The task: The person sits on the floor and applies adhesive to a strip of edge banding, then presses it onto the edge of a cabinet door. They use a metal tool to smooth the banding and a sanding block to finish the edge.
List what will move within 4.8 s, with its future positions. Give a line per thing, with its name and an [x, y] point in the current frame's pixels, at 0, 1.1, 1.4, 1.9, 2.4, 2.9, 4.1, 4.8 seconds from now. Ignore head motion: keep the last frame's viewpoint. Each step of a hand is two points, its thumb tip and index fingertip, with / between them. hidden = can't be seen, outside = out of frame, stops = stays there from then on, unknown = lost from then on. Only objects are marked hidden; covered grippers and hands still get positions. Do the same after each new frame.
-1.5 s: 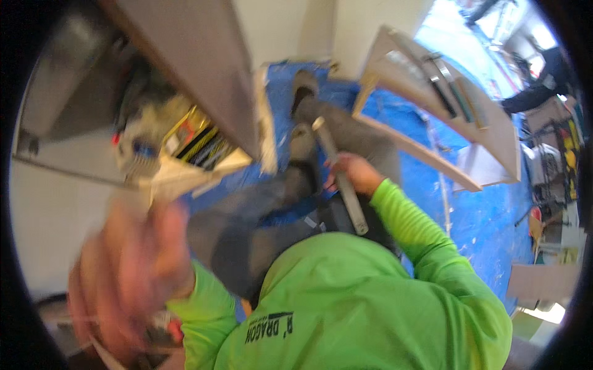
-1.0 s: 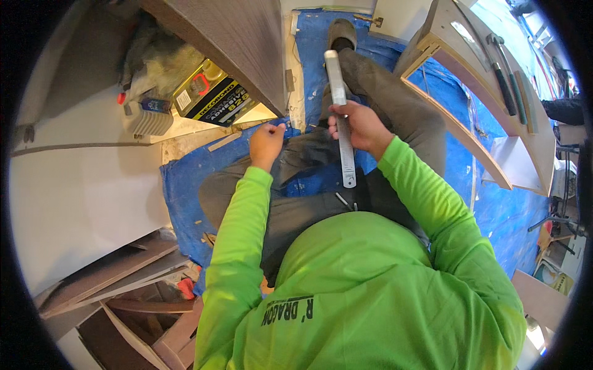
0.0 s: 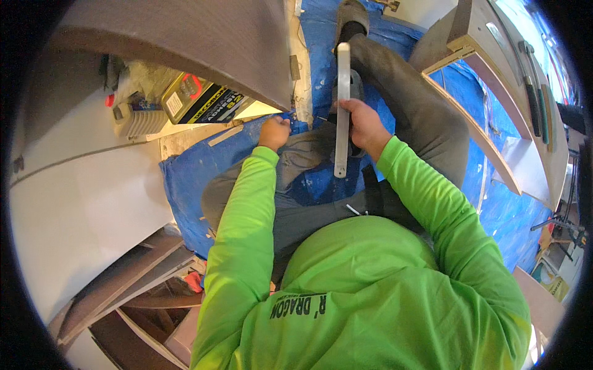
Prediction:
steel ruler with taped tip: [343, 110] [315, 104] [315, 104] [309, 101] [308, 102] [305, 92] [289, 82] [301, 83]
left hand: [290, 120]/[285, 126] [298, 121]/[288, 122] [296, 120]/[288, 119] [294, 118]/[284, 115] [300, 120]/[291, 120] [294, 117]/[285, 121] [281, 119]/[282, 126] [295, 136]/[288, 132]
right hand: [341, 102]/[336, 103] [307, 105]/[306, 109] [307, 105]/[305, 110] [309, 99]/[305, 103] [304, 106]/[302, 110] [298, 99]/[296, 99] [279, 96]/[279, 99] [291, 96]/[287, 102]

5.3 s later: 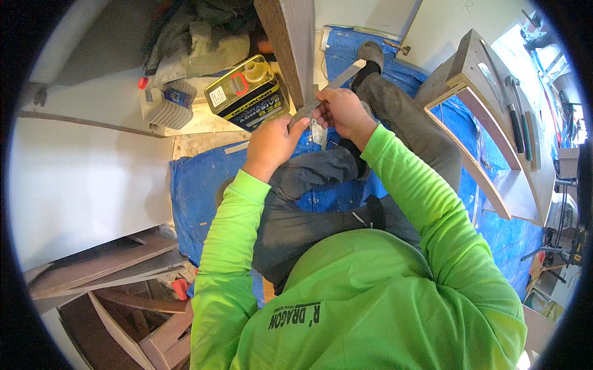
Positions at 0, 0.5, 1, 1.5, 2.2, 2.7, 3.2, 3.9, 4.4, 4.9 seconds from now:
steel ruler with taped tip: [322, 95] [324, 80] [321, 71] [362, 85] [381, 145] [376, 134] [376, 45] outside [263, 49] [231, 4]
left hand: [308, 121]/[289, 130] [309, 106]/[285, 117] [301, 103]/[278, 118] [336, 125]/[317, 117] [296, 6]/outside outside [294, 95]/[273, 87] outside [261, 52]/[266, 49] outside
right hand: [319, 92]/[315, 101] [327, 68]/[321, 81] [319, 62]/[310, 73] [348, 78]/[340, 89] [373, 130]/[366, 129] [374, 117]/[361, 121] [371, 76]/[364, 67] outside [322, 17]/[315, 8] outside

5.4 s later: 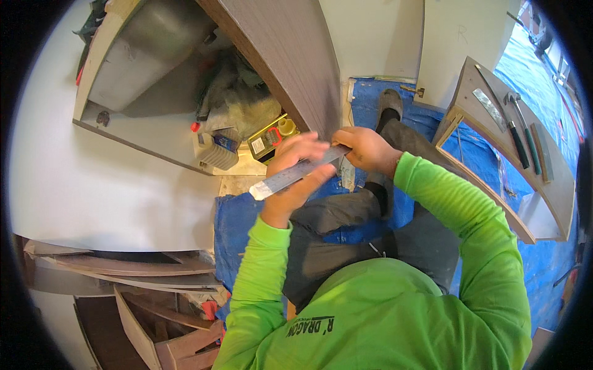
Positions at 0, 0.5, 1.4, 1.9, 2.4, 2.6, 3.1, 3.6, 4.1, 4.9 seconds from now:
steel ruler with taped tip: [308, 166] [390, 167] [383, 165] [384, 165] [383, 166] [383, 165] [379, 137] [323, 105] [319, 113] [330, 132]
left hand: [321, 162]/[315, 148] [285, 84]/[265, 77] [285, 88]/[264, 86] [280, 98]/[267, 85] [277, 95]/[264, 88] [278, 85]/[265, 87] [291, 161]/[297, 168] [287, 169]/[294, 169] [324, 163]/[314, 138] [330, 176]/[323, 161]
right hand: [345, 152]/[339, 145] [376, 181]/[373, 177] [372, 181]/[369, 180] [373, 180]/[369, 180] [373, 179]/[369, 180] [374, 178]/[370, 181] [378, 147]/[366, 149] [319, 109]/[325, 126] [316, 115]/[316, 125] [327, 131]/[330, 142]

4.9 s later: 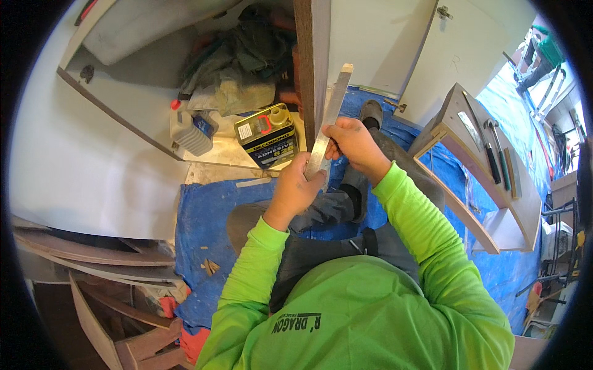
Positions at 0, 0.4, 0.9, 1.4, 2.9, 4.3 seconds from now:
steel ruler with taped tip: [327, 128] [321, 114] [321, 103] [322, 90] [314, 49] [391, 125]
left hand: [322, 170]/[316, 155] [318, 149]/[314, 138] [324, 139]/[322, 128] [325, 127]/[325, 114] [323, 89]/[317, 75] [307, 46]/[276, 19]
right hand: [324, 126]/[326, 137] [318, 120]/[318, 130] [320, 106]/[319, 118] [321, 87]/[321, 99] [312, 47]/[312, 63] [389, 114]/[378, 117]

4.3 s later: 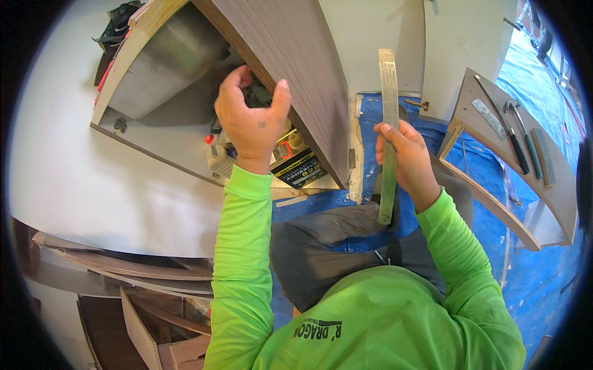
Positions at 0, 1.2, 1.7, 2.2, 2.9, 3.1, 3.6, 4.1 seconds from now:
steel ruler with taped tip: [390, 135] outside outside [243, 26] [264, 61] [270, 70] [269, 34] [236, 44]
left hand: [283, 84]/[248, 69] [328, 190]/[314, 168] [338, 214]/[334, 202] [341, 214]/[338, 198] [340, 213]/[336, 200] [340, 214]/[336, 201] [338, 209]/[337, 200] [237, 112]/[225, 93]
right hand: [384, 125]/[376, 129] outside outside [267, 22]/[253, 20] outside [317, 56]/[295, 50] [321, 45]/[301, 34] [301, 50]/[288, 38]

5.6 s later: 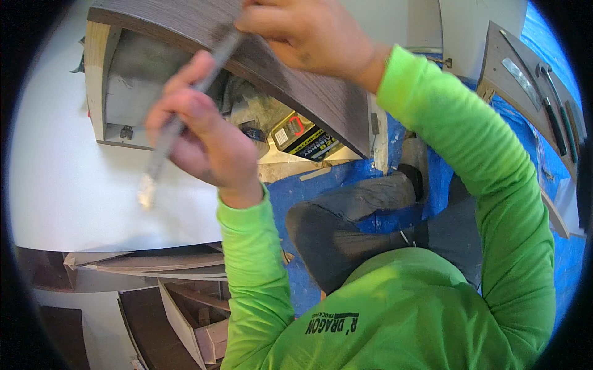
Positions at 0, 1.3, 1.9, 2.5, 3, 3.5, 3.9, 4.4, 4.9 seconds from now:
steel ruler with taped tip: [200, 83] [420, 149] [412, 156] [409, 165] [408, 168] [390, 152] [385, 155] [374, 145] [376, 148]
left hand: [188, 100]/[184, 95] [335, 109]/[300, 104] [368, 155]/[356, 152] [367, 155]/[360, 156] [365, 147]/[355, 153] [355, 156]/[350, 151] [366, 171]/[359, 167] [353, 160]/[344, 158] [359, 162]/[352, 162]
right hand: [269, 43]/[258, 35] [417, 145]/[415, 146] [409, 153]/[408, 153] [406, 159]/[406, 159] [406, 159]/[406, 161] [393, 146]/[390, 150] [379, 157]/[375, 159] [370, 146]/[364, 147] [374, 148]/[368, 151]

